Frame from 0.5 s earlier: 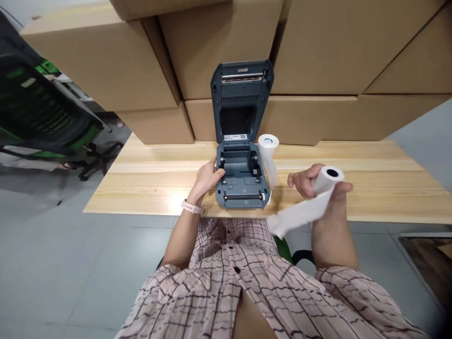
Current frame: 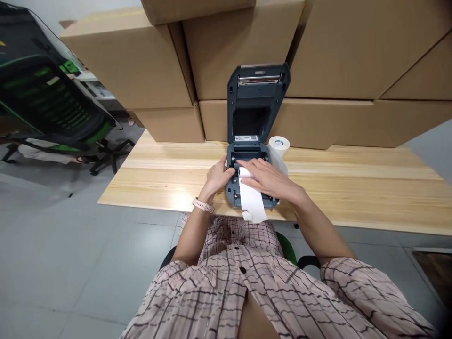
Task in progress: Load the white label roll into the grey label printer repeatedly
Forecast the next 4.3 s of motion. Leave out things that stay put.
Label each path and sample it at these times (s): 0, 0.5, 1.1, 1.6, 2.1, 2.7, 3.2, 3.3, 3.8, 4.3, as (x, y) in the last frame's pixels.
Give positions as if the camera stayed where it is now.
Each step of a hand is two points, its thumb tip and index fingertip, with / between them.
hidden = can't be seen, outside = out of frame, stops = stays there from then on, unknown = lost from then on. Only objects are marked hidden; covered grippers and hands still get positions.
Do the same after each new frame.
grey label printer with hinged lid: (251, 138) (250, 138) (251, 139) (249, 139) (253, 141) (253, 170) (253, 168) stops
left hand: (231, 170)/(232, 157) (232, 170)/(231, 157) (238, 164)/(228, 148) (246, 176)/(230, 152) (251, 204)/(220, 177) (244, 185)/(220, 164) (227, 197)/(230, 208) (247, 206)/(251, 227) (257, 212)/(244, 231) (219, 192)/(222, 177)
right hand: (241, 180)/(235, 164) (248, 200)/(235, 188) (249, 205)/(237, 193) (256, 204)/(245, 196) unknown

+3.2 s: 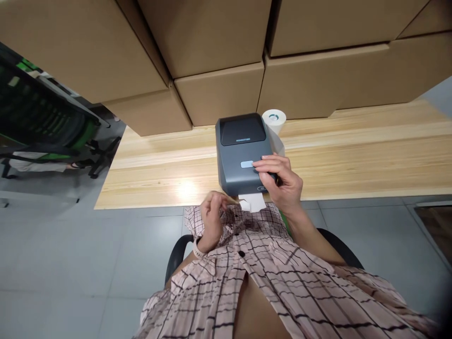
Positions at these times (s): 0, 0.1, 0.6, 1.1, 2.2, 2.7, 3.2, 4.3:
grey label printer with hinged lid: (244, 153) (245, 154) (245, 153) (245, 152) (240, 120) stops
wide white label roll: (273, 122) (273, 122) (273, 122) (273, 122) (273, 122) (273, 122) (273, 122) (260, 121)
small narrow white paper roll: hidden hidden hidden hidden (242, 157) (348, 152) (297, 148) (296, 149)
left hand: (220, 189)/(226, 198) (242, 196)/(249, 214) (254, 200)/(244, 218) (211, 185)/(213, 167) (230, 155)/(220, 136) (223, 157)/(218, 133) (223, 156)/(220, 136) (224, 157)/(216, 133)
right hand: (261, 171)/(255, 173) (261, 171)/(254, 173) (259, 175)/(245, 166) (268, 189)/(271, 149) (233, 157)/(236, 162) (344, 153)/(330, 131) (294, 155)/(289, 138) (254, 149)/(244, 128)

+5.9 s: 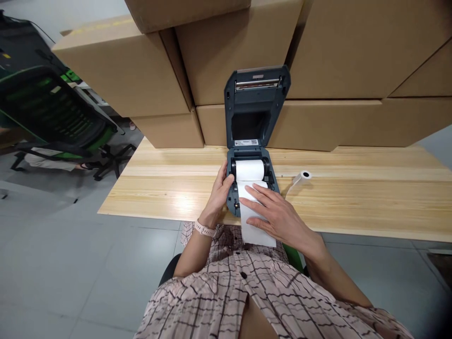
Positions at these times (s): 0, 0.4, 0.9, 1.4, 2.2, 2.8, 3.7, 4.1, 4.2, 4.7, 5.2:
grey label printer with hinged lid: (251, 144) (251, 144) (251, 145) (253, 149) (254, 177) (253, 177) (254, 179) (254, 176) (257, 173) (253, 145) (251, 141)
left hand: (234, 174)/(229, 160) (247, 190)/(227, 167) (248, 191)/(228, 166) (245, 203)/(217, 177) (241, 193)/(219, 170) (236, 219)/(232, 226) (230, 206)/(223, 187) (229, 206)/(225, 180) (222, 195)/(226, 171) (237, 176)/(232, 157) (233, 178)/(231, 159)
right hand: (246, 220)/(237, 201) (245, 224)/(238, 203) (265, 209)/(255, 194) (308, 113)/(280, 96) (272, 199)/(279, 174) (273, 199)/(281, 173) (269, 201)/(269, 184) (290, 209)/(287, 181) (297, 202)/(292, 170) (273, 103)/(290, 65) (245, 157)/(240, 138)

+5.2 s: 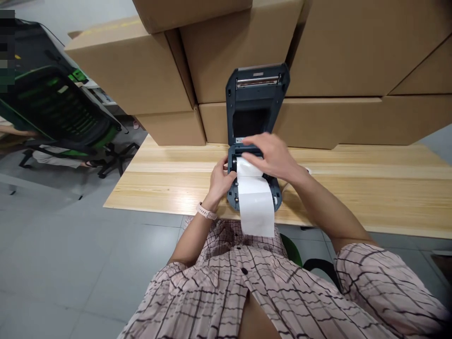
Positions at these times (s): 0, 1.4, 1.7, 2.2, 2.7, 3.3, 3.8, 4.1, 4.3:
wide white label roll: (249, 168) (283, 152) stops
small narrow white paper roll: (307, 171) (307, 171) (294, 173) (271, 175) (248, 177) stops
right hand: (245, 153)/(241, 134) (293, 153)/(289, 131) (294, 172)/(288, 166) unknown

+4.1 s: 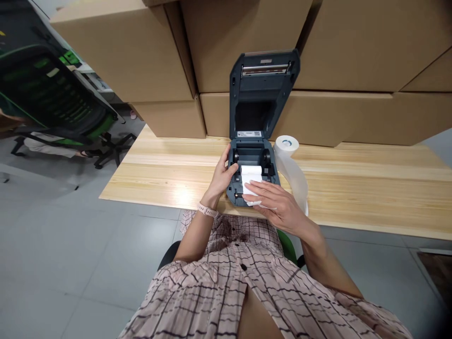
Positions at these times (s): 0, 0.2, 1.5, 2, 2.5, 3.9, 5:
grey label printer with hinged lid: (254, 135) (253, 135) (254, 168) (255, 169) (256, 168) (259, 160) (255, 136)
left hand: (238, 163)/(233, 142) (240, 162)/(232, 142) (238, 197)/(217, 171) (245, 182)/(230, 162) (245, 209)/(252, 229) (235, 163)/(232, 153) (242, 166)/(233, 142)
right hand: (254, 204)/(241, 198) (253, 204)/(243, 199) (270, 191)/(258, 176) (260, 196)/(282, 166) (281, 202)/(287, 172) (303, 142)/(303, 97) (272, 52)/(287, 9)

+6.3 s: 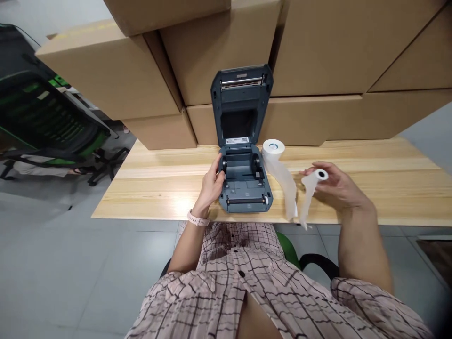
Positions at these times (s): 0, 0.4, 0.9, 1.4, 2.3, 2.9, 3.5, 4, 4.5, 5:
grey label printer with hinged lid: (241, 142) (241, 143) (242, 144) (242, 143) (241, 142) (242, 143) (240, 144) (242, 146) (242, 175) (242, 172)
wide white label roll: (273, 153) (273, 153) (273, 154) (252, 162) (238, 167) (239, 168) (239, 170) (240, 171) hidden hidden
small narrow white paper roll: (316, 178) (304, 180) stops
right hand: (311, 187)/(311, 169) (302, 189)/(297, 170) (276, 164)/(265, 148) (260, 175)/(250, 158) (238, 223)/(230, 200) (237, 225)/(228, 201) (241, 224)/(234, 209) (275, 46)/(247, 63) (267, 185)/(247, 184) (235, 180)/(224, 165)

